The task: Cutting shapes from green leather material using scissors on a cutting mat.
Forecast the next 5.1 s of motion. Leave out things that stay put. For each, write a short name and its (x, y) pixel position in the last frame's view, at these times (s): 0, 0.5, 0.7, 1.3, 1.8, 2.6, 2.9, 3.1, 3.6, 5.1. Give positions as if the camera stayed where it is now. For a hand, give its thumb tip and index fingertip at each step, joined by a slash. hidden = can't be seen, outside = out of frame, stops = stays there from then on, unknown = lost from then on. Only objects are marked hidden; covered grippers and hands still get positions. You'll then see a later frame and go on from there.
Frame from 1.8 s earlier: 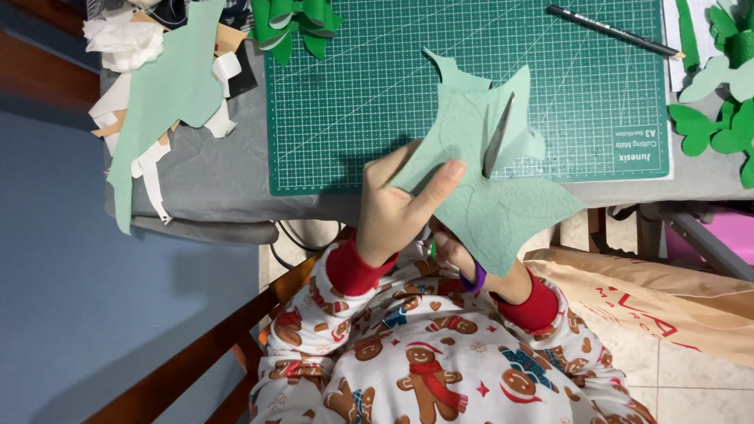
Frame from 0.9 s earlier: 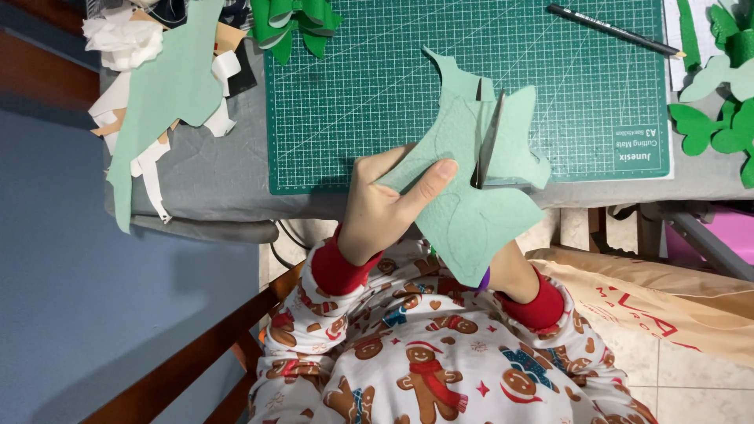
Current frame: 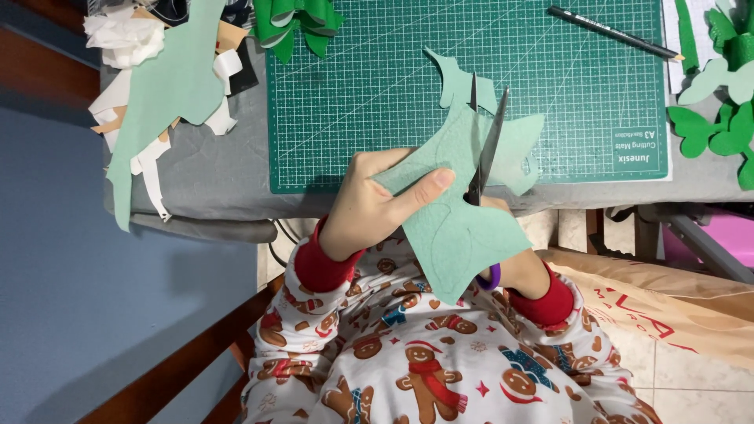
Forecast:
purple-handled scissors: (476, 192) (478, 193) (478, 196) (480, 197) (482, 199) (483, 194) (481, 190) (481, 187) (479, 146) (473, 226)
light green leather piece with traced outline: (457, 194) (453, 195) (448, 202) (444, 203) (443, 205) (434, 202) (439, 200) (440, 197) (426, 170) (376, 185)
left hand: (450, 170)/(405, 209) (446, 162)/(414, 206) (448, 164)/(406, 207) (443, 165)/(409, 208) (442, 165)/(426, 205) (437, 165)/(436, 198) (441, 162)/(437, 196) (442, 157)/(440, 186) (422, 133)/(418, 164) (442, 198)/(446, 171)
right hand: (452, 236)/(453, 224) (445, 244)/(448, 231) (447, 246)/(443, 226) (456, 250)/(466, 247) (452, 245)/(464, 239) (459, 240)/(472, 239) (452, 227)/(466, 236) (448, 220)/(470, 233) (448, 179)/(460, 188) (449, 283)/(447, 260)

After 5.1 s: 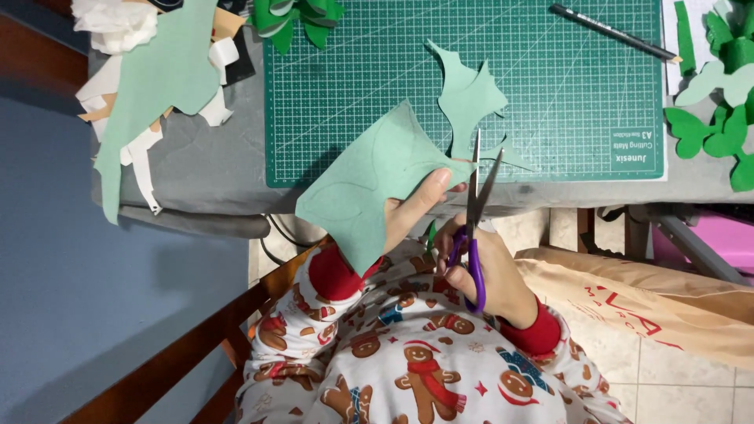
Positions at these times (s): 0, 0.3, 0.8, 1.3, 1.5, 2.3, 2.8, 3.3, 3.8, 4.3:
light green leather piece with traced outline: (377, 177) (377, 182) (376, 182) (389, 139) (410, 127) (409, 111) (414, 113) (411, 116) stops
left hand: (444, 190)/(446, 165) (451, 185)/(447, 181) (452, 184)/(448, 184) (443, 179)/(435, 192) (454, 182)/(419, 153) (450, 176)/(435, 183) (456, 182)/(439, 192) (460, 185)/(442, 193) (463, 187)/(446, 196) (448, 196)/(438, 186)
right hand: (447, 277)/(443, 255) (441, 275)/(447, 255) (442, 269)/(450, 256) (444, 273)/(455, 260) (443, 276)/(455, 260) (458, 286)/(467, 257) (456, 284)/(463, 259) (450, 282)/(453, 258) (453, 280)/(454, 258) (454, 283)/(463, 260)

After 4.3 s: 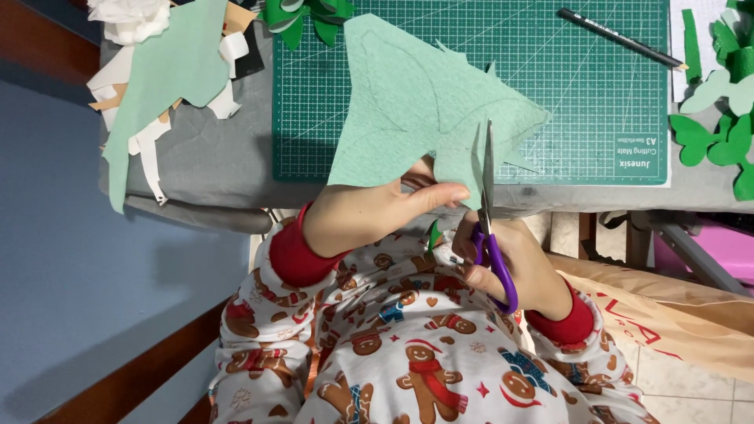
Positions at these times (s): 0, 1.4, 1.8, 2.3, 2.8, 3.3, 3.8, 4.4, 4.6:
purple-handled scissors: (487, 223) (484, 227) (486, 226) (486, 224) (485, 224) (492, 238) (553, 182) (571, 171) (495, 192)
light green leather piece with traced outline: (429, 115) (454, 132) (453, 132) (466, 140) (465, 140) (446, 129) (411, 171) (452, 188) (453, 176)
left hand: (459, 193)/(449, 183) (457, 190)/(437, 192) (454, 193)/(433, 192) (457, 195)/(452, 185) (454, 196)/(438, 190) (441, 188)/(425, 180) (462, 206)/(445, 176) (462, 186)/(423, 221) (456, 173)/(418, 212)
right hand: (461, 282)/(469, 259) (470, 285)/(479, 262) (467, 284)/(485, 262) (470, 284)/(480, 254) (467, 279)/(495, 263) (485, 297)/(502, 271) (479, 211)/(484, 193) (495, 186)/(509, 178) (449, 221)/(470, 192)

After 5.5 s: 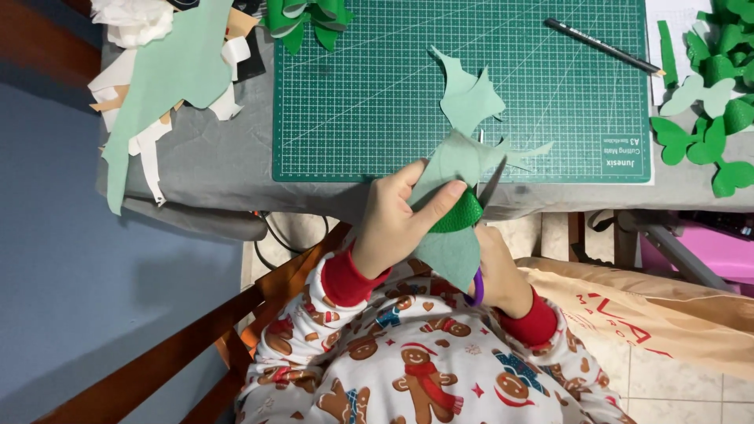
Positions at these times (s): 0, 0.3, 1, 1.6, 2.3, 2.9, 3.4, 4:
purple-handled scissors: (481, 214) (479, 207) (478, 199) (477, 207) (477, 213) (478, 216) (479, 219) (484, 215)
light green leather piece with traced outline: (454, 206) (454, 203) (452, 201) (450, 209) (444, 215) (441, 223) (436, 223) (431, 223)
left hand: (462, 184)/(442, 208) (461, 187)/(434, 210) (465, 187)/(435, 210) (463, 191)/(438, 212) (459, 195)/(429, 216) (458, 209)/(404, 223) (457, 206)/(400, 222) (452, 198)/(400, 220)
right hand: (441, 266)/(453, 255) (435, 259)/(448, 248) (430, 258)/(445, 249) (440, 263)/(456, 253) (447, 270)/(467, 257) (458, 270)/(462, 256) (458, 273)/(470, 262) (463, 271)/(472, 254)

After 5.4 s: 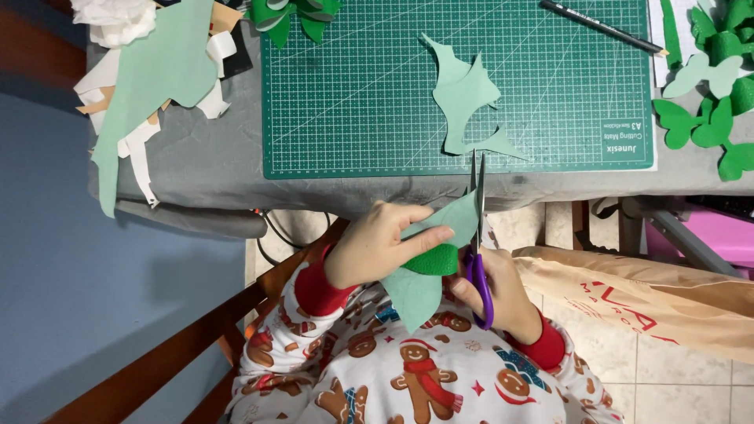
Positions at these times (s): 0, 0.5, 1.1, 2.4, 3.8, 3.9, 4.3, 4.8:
purple-handled scissors: (476, 241) (475, 245) (496, 245) (531, 182) (464, 235) stops
light green leather piece with traced outline: (431, 253) (423, 255) (405, 255) (432, 166) (424, 137) (422, 133) (429, 142) (433, 129)
left hand: (450, 232)/(400, 244) (440, 232)/(402, 248) (433, 228)/(400, 240) (437, 253)/(426, 182) (440, 198)/(414, 186) (444, 199)/(415, 183) (451, 198)/(414, 186) (454, 202)/(426, 168)
right hand: (448, 283)/(465, 282) (458, 301)/(465, 283) (497, 302)/(513, 285) (470, 209)/(477, 201) (442, 298)/(452, 267) (442, 297)/(452, 269) (438, 296)/(448, 273) (440, 289)/(444, 269)

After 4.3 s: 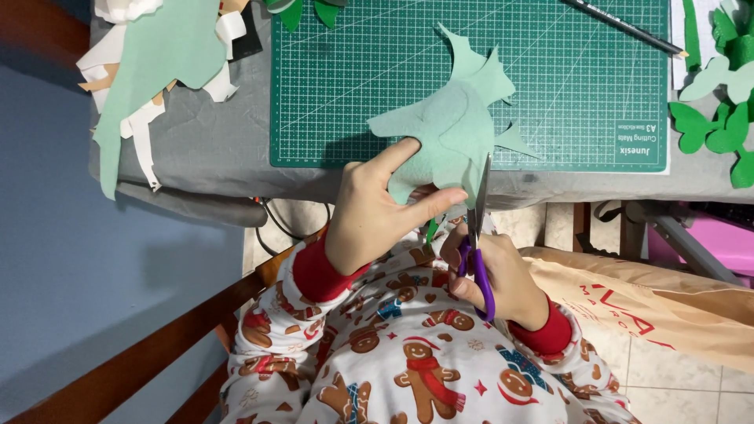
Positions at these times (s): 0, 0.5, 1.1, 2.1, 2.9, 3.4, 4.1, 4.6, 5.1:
light green leather piece with traced outline: (445, 137) (449, 123) (452, 123) (458, 117) (466, 127) (471, 135) (477, 141) (483, 150) (486, 154)
left hand: (465, 195)/(427, 181) (467, 199)/(440, 163) (468, 205)/(442, 175) (462, 193)/(447, 161) (459, 197)/(449, 155) (454, 196)/(454, 149) (451, 198)/(442, 158) (453, 196)/(451, 147) (452, 192)/(458, 143)
right hand: (445, 293)/(454, 270) (447, 287)/(450, 266) (451, 289)/(453, 265) (460, 291)/(469, 269) (461, 290)/(480, 270) (471, 290)/(476, 269) (473, 289)/(485, 270) (471, 281)/(483, 260) (473, 282)/(483, 260)

